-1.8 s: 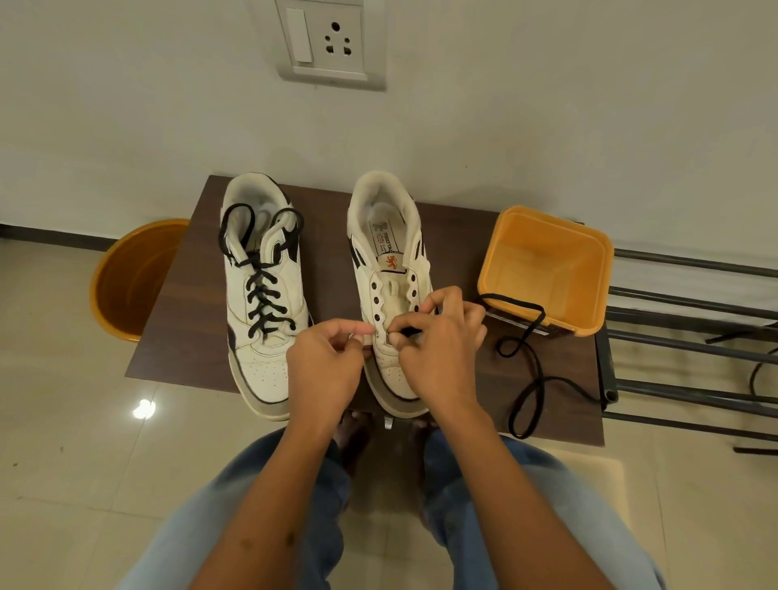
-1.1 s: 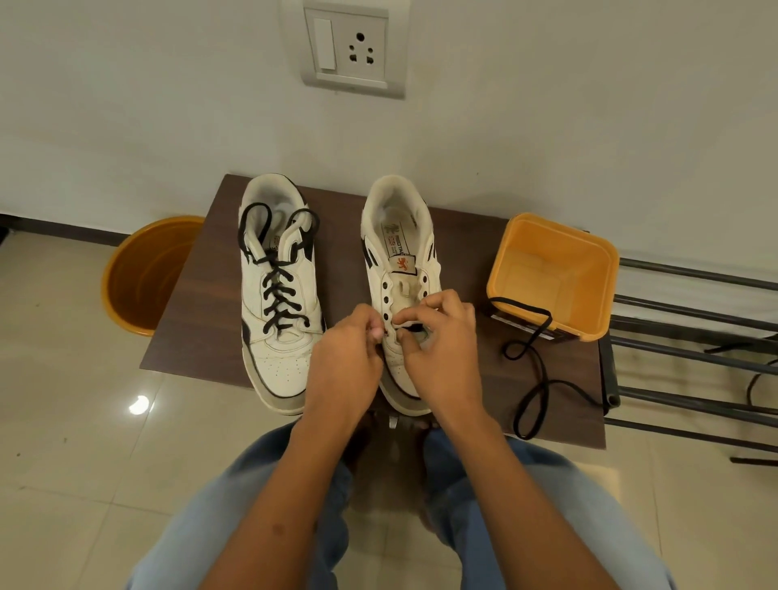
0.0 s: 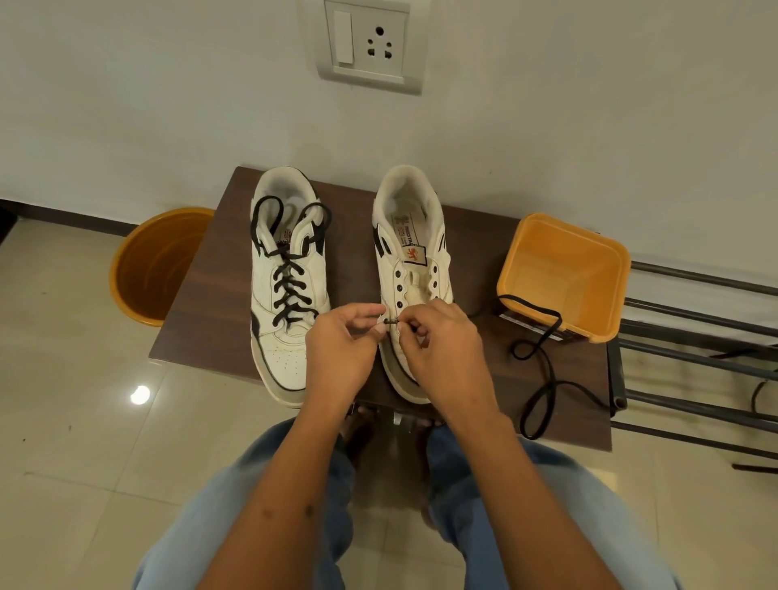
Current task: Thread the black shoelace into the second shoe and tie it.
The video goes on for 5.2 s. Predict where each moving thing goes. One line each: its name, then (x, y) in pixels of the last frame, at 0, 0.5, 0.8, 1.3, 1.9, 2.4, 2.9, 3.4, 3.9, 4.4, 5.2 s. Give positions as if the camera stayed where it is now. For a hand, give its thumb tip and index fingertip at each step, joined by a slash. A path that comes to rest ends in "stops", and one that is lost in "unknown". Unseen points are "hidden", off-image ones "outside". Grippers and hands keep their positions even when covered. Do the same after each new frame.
loose black shoelace: (537, 347) (537, 348) (538, 348) (511, 342) (460, 343) (443, 319) (439, 319) (435, 319) (414, 319) (414, 319) (516, 379)
left hand: (383, 322)/(386, 302) (381, 316)/(391, 308) (378, 317)/(385, 318) (364, 307)/(368, 282) (376, 316)/(370, 291) (318, 304)/(310, 282) (344, 303)/(359, 303) (377, 310)/(380, 311) (359, 321)/(366, 315) (356, 316)/(370, 325) (353, 276)/(379, 303)
right hand: (401, 321)/(398, 320) (397, 323)/(394, 317) (433, 398)/(419, 341) (425, 390)/(413, 340) (423, 384)/(413, 332) (414, 387)/(411, 333) (413, 389)/(410, 334) (413, 390)/(410, 335) (445, 326)/(446, 294) (462, 327)/(456, 348) (509, 294)/(470, 327)

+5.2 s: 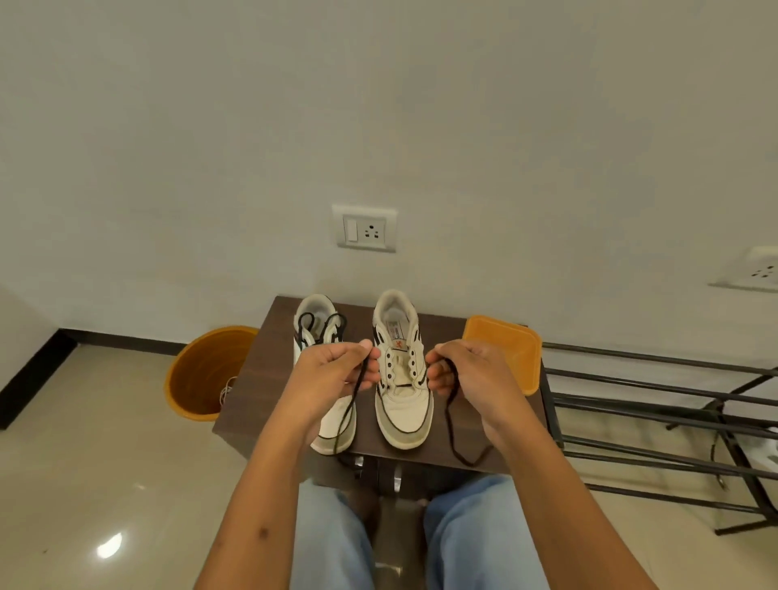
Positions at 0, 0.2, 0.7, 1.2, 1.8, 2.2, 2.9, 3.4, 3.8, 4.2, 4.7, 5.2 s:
loose black shoelace: (447, 387) (411, 412) (435, 424) (470, 383) (407, 398) (406, 384) (403, 385) (407, 383) (454, 320) (483, 281) (503, 258) (477, 352)
left hand: (369, 343)/(381, 356) (370, 337)/(384, 349) (369, 295)/(386, 313) (368, 260)/(393, 294) (282, 354)/(285, 358) (380, 383)/(382, 373) (378, 390)/(374, 377) (375, 354)/(386, 371) (390, 220)/(405, 230) (423, 27)/(447, 27) outside (353, 85)/(388, 85)
right hand: (440, 348)/(423, 363) (448, 337)/(429, 351) (473, 292)/(445, 306) (511, 232)/(474, 252) (494, 335)/(494, 325) (405, 417)/(399, 390) (431, 390)/(428, 368) (433, 357)/(424, 370) (468, 217)/(451, 222) (516, 82)/(489, 38) outside (566, 148)/(546, 157)

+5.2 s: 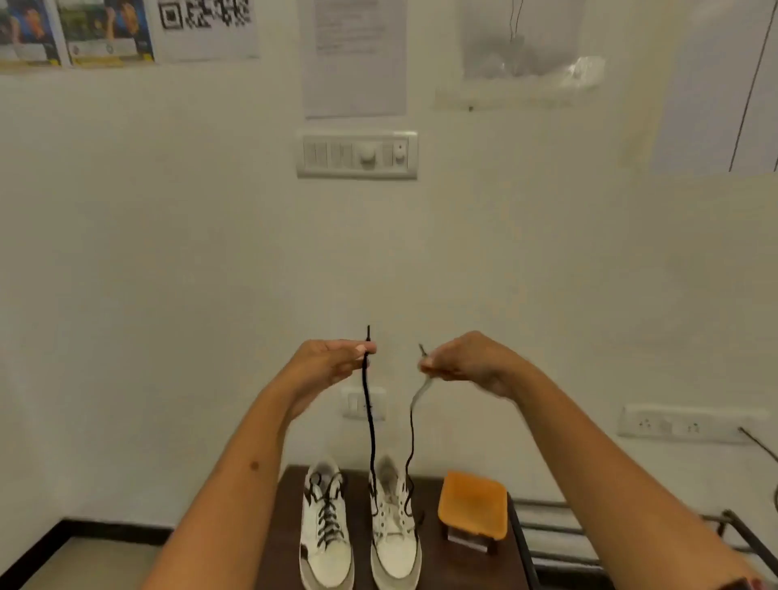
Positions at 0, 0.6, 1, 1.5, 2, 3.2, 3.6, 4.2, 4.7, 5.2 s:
loose black shoelace: (411, 444) (394, 523) (395, 533) (389, 537) (387, 540) (388, 538) (392, 524) stops
left hand: (364, 353)/(374, 350) (345, 493)/(346, 482) (377, 531)/(373, 528) (381, 528)/(382, 529) (382, 528)/(383, 526) (380, 526)/(382, 527) (344, 497)/(342, 503) (332, 499)/(331, 492) (377, 516)/(374, 521) (378, 515)/(374, 514)
right hand: (431, 366)/(429, 368) (441, 485)/(436, 472) (414, 524)/(412, 523) (395, 531)/(391, 529) (389, 543)/(390, 534) (393, 536)/(385, 526) outside/(386, 542) (393, 586)/(385, 545) stops

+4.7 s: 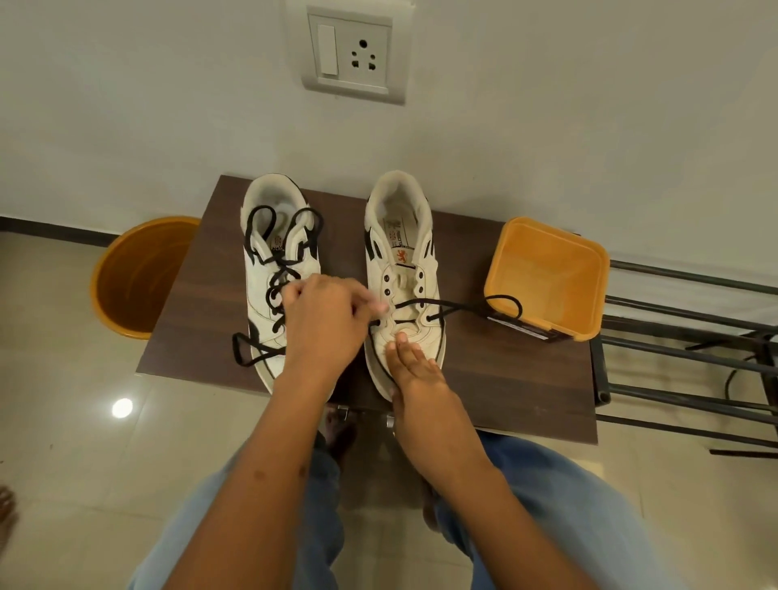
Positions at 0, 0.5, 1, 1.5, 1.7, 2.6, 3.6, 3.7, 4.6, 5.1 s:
white sneaker with red tongue logo: (404, 287) (403, 287) (404, 287) (400, 287) (400, 289) (400, 290) (400, 290) (400, 290) (401, 289) (399, 306)
loose black shoelace: (407, 304) (400, 312) (365, 302) (363, 301) (351, 297) (405, 366) (418, 328) (415, 329) (410, 315) (417, 335)
left hand: (378, 290)/(372, 293) (379, 291)/(371, 284) (318, 277)/(318, 260) (335, 289)/(343, 279) (353, 326)/(350, 320) (388, 330)/(382, 305) (409, 326)/(419, 313) (399, 323)/(404, 311) (398, 310)/(394, 303) (408, 328)/(407, 323)
right hand: (397, 383)/(390, 326) (394, 383)/(389, 328) (395, 382)/(389, 327) (387, 383)/(384, 327) (393, 381)/(384, 328) (466, 332)/(459, 351) (438, 331)/(442, 324) (439, 329)/(438, 325) (427, 301)/(423, 301) (427, 319)/(422, 318)

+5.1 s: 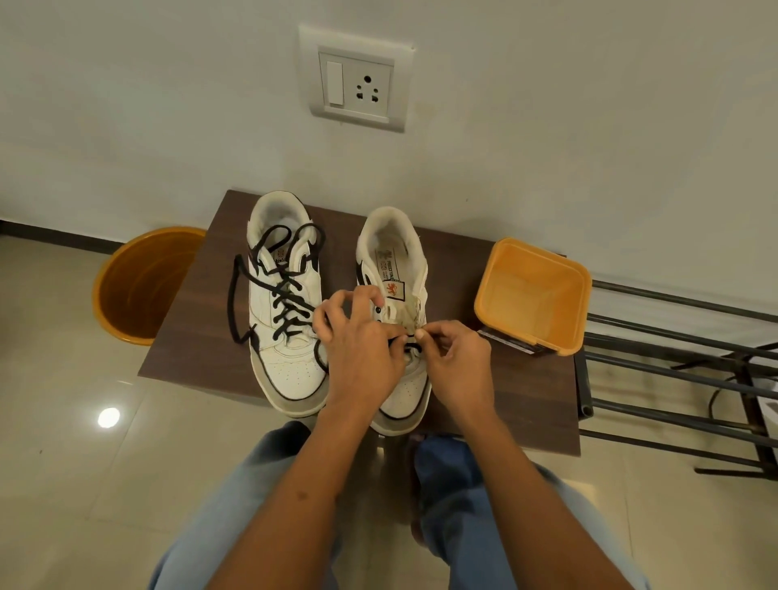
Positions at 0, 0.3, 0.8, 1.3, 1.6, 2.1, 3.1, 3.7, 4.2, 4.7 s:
loose black shoelace: (411, 346) (412, 347) (414, 350) (404, 346) (402, 346) (397, 346) (396, 344) (385, 350) (394, 346) (394, 338)
left hand: (403, 338)/(402, 334) (401, 343)/(398, 338) (405, 344)/(409, 338) (379, 305)/(387, 288) (371, 310)/(385, 294) (346, 311)/(383, 284) (368, 321)/(387, 281) (363, 356)/(399, 328) (369, 347)/(373, 322) (305, 324)/(304, 310)
right hand: (421, 331)/(416, 330) (419, 333)/(415, 332) (425, 335)/(417, 333) (493, 325)/(496, 308) (453, 325)/(444, 320) (429, 334)/(421, 334) (442, 337)/(432, 333) (362, 388)/(368, 346) (424, 348)/(420, 360) (451, 340)/(450, 354)

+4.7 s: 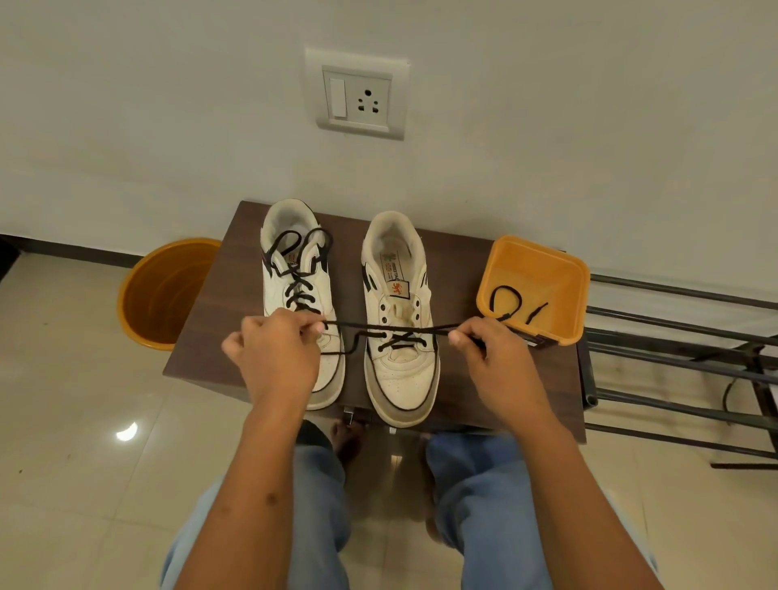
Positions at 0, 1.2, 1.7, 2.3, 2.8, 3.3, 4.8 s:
loose black shoelace: (399, 331) (410, 339) (419, 329) (420, 337) (418, 339) (409, 341) (436, 329)
left hand: (315, 320)/(314, 308) (394, 317)/(391, 312) (412, 321)/(409, 318) (411, 321)/(408, 321) (414, 315)/(412, 318) (381, 295)/(376, 277) (383, 292)/(374, 277)
right hand: (453, 331)/(452, 344) (418, 317)/(421, 321) (422, 324)/(420, 315) (426, 327)/(421, 316) (427, 321)/(421, 316) (480, 294)/(481, 298) (522, 288)/(525, 285)

